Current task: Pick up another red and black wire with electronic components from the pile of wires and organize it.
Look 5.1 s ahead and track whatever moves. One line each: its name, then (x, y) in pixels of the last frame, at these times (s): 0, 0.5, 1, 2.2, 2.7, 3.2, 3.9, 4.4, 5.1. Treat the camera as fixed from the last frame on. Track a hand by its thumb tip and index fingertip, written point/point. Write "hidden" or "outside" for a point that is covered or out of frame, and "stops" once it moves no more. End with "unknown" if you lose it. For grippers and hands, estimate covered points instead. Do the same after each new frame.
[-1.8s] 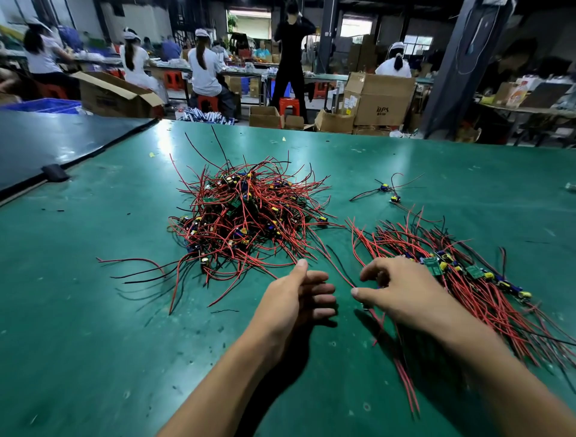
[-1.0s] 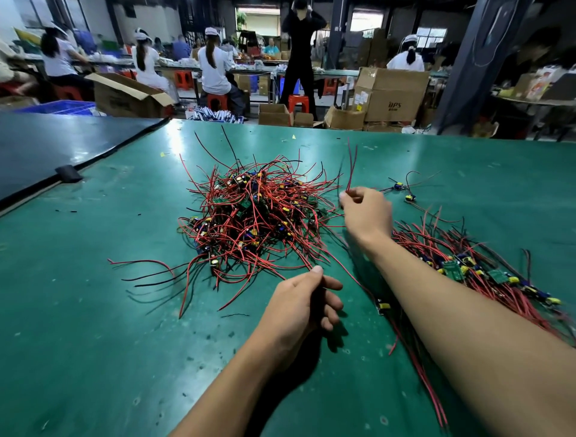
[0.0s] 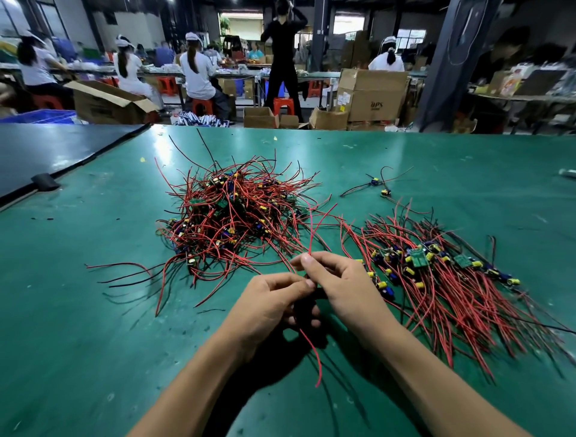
red and black wire with small circuit board: (302, 305) (302, 318) (301, 320) (300, 277) (320, 255) (322, 294) (320, 317) (312, 312) (317, 305)
left hand: (318, 284)/(322, 293) (324, 295)/(331, 311) (326, 301)/(331, 316) (299, 249)/(294, 253) (311, 274)/(317, 257) (320, 285)/(329, 287) (334, 297)/(333, 309) (322, 288)/(325, 305) (326, 281)/(329, 286)
right hand: (302, 255)/(291, 265) (325, 250)/(314, 263) (347, 229)/(334, 248) (291, 259)/(293, 282) (326, 241)/(324, 262) (312, 254)/(304, 276) (348, 234)/(333, 251) (312, 252)/(305, 274) (377, 218)/(364, 235)

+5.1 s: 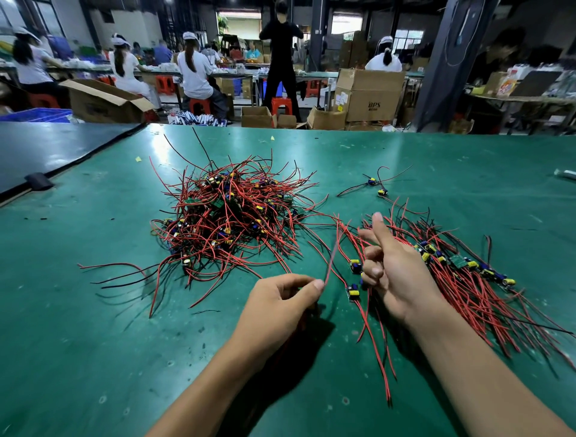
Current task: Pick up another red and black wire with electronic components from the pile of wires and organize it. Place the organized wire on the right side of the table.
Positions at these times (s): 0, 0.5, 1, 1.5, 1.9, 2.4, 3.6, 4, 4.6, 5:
red and black wire with small circuit board: (311, 306) (347, 291) (343, 299) stops
red and black wire with small circuit board: hidden hidden (295, 213) (327, 159) (303, 301) (298, 308) (277, 257) (301, 261) (313, 314) (309, 319)
left hand: (320, 282)/(324, 287) (335, 300)/(344, 270) (328, 302)/(336, 259) (287, 263)/(295, 256) (306, 269)/(316, 286) (317, 294)/(319, 300) (273, 241)/(285, 251) (308, 284)/(303, 254) (326, 293)/(330, 288) (331, 304)/(320, 308)
right hand: (373, 218)/(359, 235) (303, 197)/(299, 199) (303, 215)/(301, 213) (336, 148)/(325, 142) (292, 268)/(286, 279) (325, 241)/(315, 261) (290, 277)/(292, 264) (325, 237)/(310, 250) (306, 254)/(295, 277) (352, 229)/(332, 250)

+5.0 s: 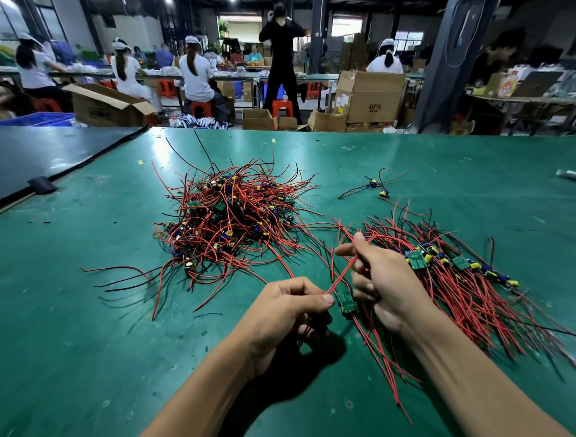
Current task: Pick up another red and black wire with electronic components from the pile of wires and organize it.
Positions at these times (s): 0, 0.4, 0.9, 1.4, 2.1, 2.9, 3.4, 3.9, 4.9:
red and black wire with small circuit board: (312, 321) (307, 310) (311, 319) (327, 294) (352, 295) hidden hidden hidden hidden
red and black wire with small circuit board: hidden hidden hidden hidden (311, 235) (265, 252) (300, 282) (318, 295) (306, 318)
left hand: (334, 306)/(324, 310) (319, 291)/(314, 297) (330, 302)/(326, 307) (294, 258)/(318, 265) (295, 264)/(316, 288) (279, 258)/(271, 233) (297, 268)/(303, 270) (322, 303)/(321, 292) (327, 297)/(324, 305)
right hand: (355, 231)/(335, 252) (333, 240)/(308, 261) (361, 231)/(344, 251) (325, 271)/(330, 247) (312, 226)/(312, 226) (292, 256)/(287, 264) (306, 273)/(296, 262) (317, 254)/(308, 272) (340, 238)/(328, 258)

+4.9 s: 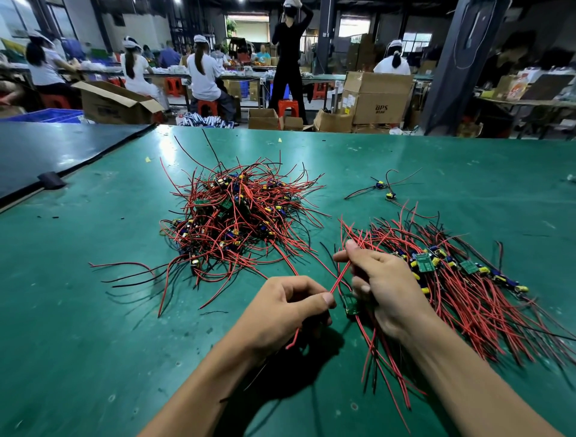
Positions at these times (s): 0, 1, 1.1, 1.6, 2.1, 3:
red and black wire with small circuit board: (312, 318) (309, 316) (305, 295) (302, 269) (327, 263) (313, 313)
left hand: (334, 298)/(331, 305) (326, 295)/(328, 304) (305, 266)/(306, 276) (297, 254)/(292, 264) (316, 283)/(312, 272) (320, 299)/(328, 296)
right hand: (348, 239)/(335, 258) (369, 234)/(343, 255) (346, 247)/(329, 256) (308, 259)/(306, 269) (333, 244)/(316, 258) (312, 260)/(299, 276)

